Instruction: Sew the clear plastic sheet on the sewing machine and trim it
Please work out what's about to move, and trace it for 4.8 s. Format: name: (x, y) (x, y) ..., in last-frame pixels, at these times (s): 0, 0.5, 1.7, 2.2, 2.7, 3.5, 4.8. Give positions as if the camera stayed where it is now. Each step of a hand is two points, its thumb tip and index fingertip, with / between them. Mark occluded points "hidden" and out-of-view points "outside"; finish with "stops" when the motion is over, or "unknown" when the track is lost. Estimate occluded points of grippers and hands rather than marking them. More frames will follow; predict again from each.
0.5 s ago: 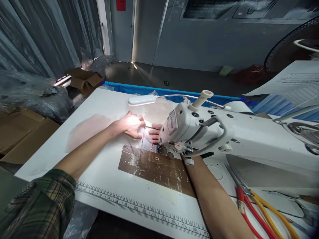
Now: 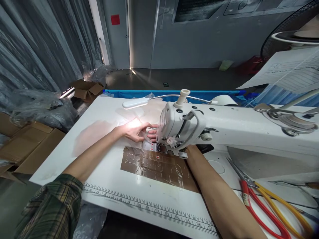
clear plastic sheet: (149, 138) (148, 136) (143, 145) (144, 149) stops
red and yellow handled scissors: (257, 199) (257, 199) (247, 200) (182, 174) (167, 164) (168, 165) (165, 165)
left hand: (142, 138)/(150, 130) (146, 143)/(150, 129) (148, 146)/(154, 133) (151, 150)/(156, 135) (151, 149)/(155, 133) (148, 150)/(155, 130) (149, 148)/(151, 128)

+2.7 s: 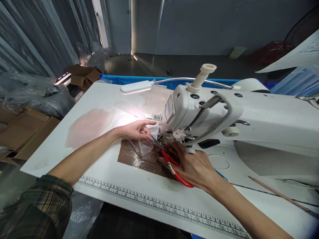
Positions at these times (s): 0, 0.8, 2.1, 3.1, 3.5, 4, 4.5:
red and yellow handled scissors: (168, 157) (170, 159) (166, 159) (172, 161) (182, 168) (181, 167) (170, 158)
left hand: (152, 141)/(157, 124) (148, 142)/(157, 120) (150, 140)/(153, 118) (144, 138)/(149, 116) (147, 143)/(153, 125) (148, 139)/(154, 124) (149, 138)/(152, 120)
right hand: (163, 156)/(169, 146) (163, 154)/(166, 158) (159, 153)/(163, 146) (164, 155)/(172, 155) (175, 161)/(178, 158) (173, 159)/(176, 157) (162, 153)/(169, 145)

